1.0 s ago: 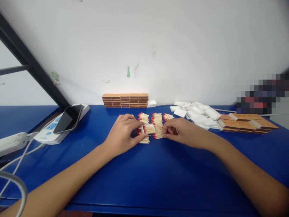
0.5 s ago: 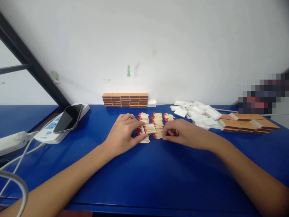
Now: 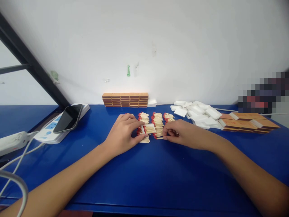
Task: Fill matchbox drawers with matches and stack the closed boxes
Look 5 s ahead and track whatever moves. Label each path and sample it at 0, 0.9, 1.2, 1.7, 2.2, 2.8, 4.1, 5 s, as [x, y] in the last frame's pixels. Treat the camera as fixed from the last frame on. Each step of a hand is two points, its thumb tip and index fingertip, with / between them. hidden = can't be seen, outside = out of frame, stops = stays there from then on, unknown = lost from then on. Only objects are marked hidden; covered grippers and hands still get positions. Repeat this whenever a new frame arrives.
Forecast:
red-tipped match: hidden hidden hidden [159, 137] [159, 136] [157, 127] hidden hidden
right hand: [167, 137]/[167, 140] [166, 129]/[168, 132] [166, 136]/[166, 139] [166, 136]/[166, 138] [164, 136]/[166, 139] [161, 127]/[162, 130] [165, 134]/[166, 136] [162, 131]/[167, 134]

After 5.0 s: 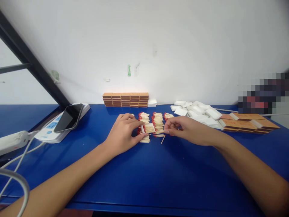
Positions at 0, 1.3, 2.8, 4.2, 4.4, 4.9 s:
white matchbox drawer: [149, 128] [153, 131] [155, 135] [150, 126] stops
red-tipped match: [163, 139] [163, 139] [163, 139] [166, 132] [161, 135] [161, 139]
left hand: [147, 134]/[145, 125] [151, 137]/[149, 127] [153, 142]/[152, 130] [148, 131]/[144, 123] stops
right hand: [162, 130]/[167, 134] [158, 132]/[161, 135] [156, 132]/[158, 136] [164, 132]/[162, 133] [162, 132]/[164, 134] [176, 150]/[175, 148]

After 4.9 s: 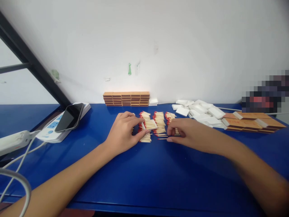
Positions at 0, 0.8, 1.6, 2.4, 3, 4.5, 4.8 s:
white matchbox drawer: [150, 125] [145, 120] [148, 123] [148, 123] [148, 124] [148, 124] [153, 128]
red-tipped match: hidden hidden [161, 137] [161, 137] [160, 137] [160, 135] [156, 127]
left hand: [149, 130]/[145, 122] [144, 126]/[141, 117] [147, 129]/[143, 120] [148, 129]/[144, 120] [148, 130]/[144, 121] [147, 130]/[145, 121] [151, 134]/[149, 124]
right hand: [178, 150]/[177, 148] [167, 137]/[168, 139] unknown

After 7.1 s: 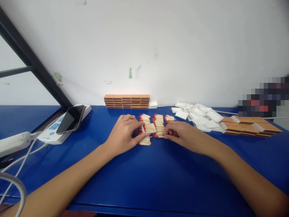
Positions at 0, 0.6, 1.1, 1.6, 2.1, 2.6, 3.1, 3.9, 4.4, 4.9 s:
white matchbox drawer: [149, 128] [149, 128] [149, 129] [150, 130] [153, 134] [150, 129] [150, 129] [150, 130] [154, 134] [153, 131]
red-tipped match: hidden [160, 139] [161, 141] [161, 137] [156, 133] hidden hidden hidden hidden hidden
red-tipped match: hidden hidden hidden hidden hidden [160, 137] [159, 137] [158, 137] [156, 133] hidden
left hand: [148, 134]/[146, 125] [148, 135]/[146, 126] [148, 135]/[146, 126] [148, 135]/[146, 126] [152, 142]/[150, 130] [149, 136]/[147, 126] [148, 136]/[146, 126] [149, 136]/[146, 127] [152, 141]/[150, 130] [150, 138]/[149, 128]
right hand: [165, 135]/[167, 138] [165, 137]/[167, 141] [167, 139]/[169, 142] [164, 135]/[168, 139] [161, 134]/[161, 137] [165, 131]/[166, 134] [165, 136]/[163, 139] [163, 135]/[166, 140] [161, 132]/[162, 136] [164, 132]/[165, 135]

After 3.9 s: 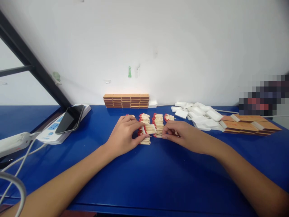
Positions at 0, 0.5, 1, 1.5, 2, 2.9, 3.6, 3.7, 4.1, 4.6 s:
white matchbox drawer: [150, 129] [154, 133] [153, 131] [151, 128] [150, 128] [156, 135] [155, 134] [155, 133] [156, 134] [156, 137]
red-tipped match: hidden hidden [159, 138] [158, 137] [157, 136] [156, 131] hidden hidden hidden hidden
left hand: [149, 135]/[146, 126] [152, 140]/[150, 130] [150, 137]/[149, 128] [149, 135]/[146, 126] [149, 135]/[146, 126] [154, 143]/[152, 130] [153, 142]/[151, 130] [153, 141]/[151, 129] [154, 142]/[152, 130] [155, 144]/[153, 132]
right hand: [163, 135]/[166, 139] [161, 132]/[162, 135] [164, 131]/[165, 134] [163, 136]/[164, 139] [162, 135]/[163, 137] [159, 131]/[161, 134] [161, 131]/[161, 134] [162, 132]/[162, 135] [160, 131]/[161, 134] [158, 135]/[158, 136]

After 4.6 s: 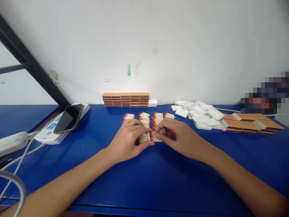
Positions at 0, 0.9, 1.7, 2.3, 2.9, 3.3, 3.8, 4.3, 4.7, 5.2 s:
white matchbox drawer: [156, 136] [155, 134] [147, 124] [140, 116] [143, 116] [145, 119] [145, 125] hidden hidden hidden
orange matchbox sleeve: [144, 93] [144, 93] [144, 93] [156, 94] [157, 115] [157, 115] [152, 123] [148, 132] [148, 124] [149, 127]
left hand: [154, 144]/[153, 131] [153, 141]/[151, 129] [146, 131]/[143, 121] [139, 122]/[135, 114] [141, 123]/[138, 116] [144, 126]/[141, 117] [148, 134]/[145, 120] [152, 147]/[148, 122] [147, 133]/[146, 120] [146, 134]/[146, 119]
right hand: [157, 134]/[158, 136] [160, 130]/[161, 131] [150, 95]/[153, 101] [159, 94]/[161, 99] [161, 113]/[162, 120] [161, 115]/[162, 115] [157, 122]/[154, 117] [151, 129]/[143, 124] [153, 127]/[150, 117] [155, 132]/[153, 125]

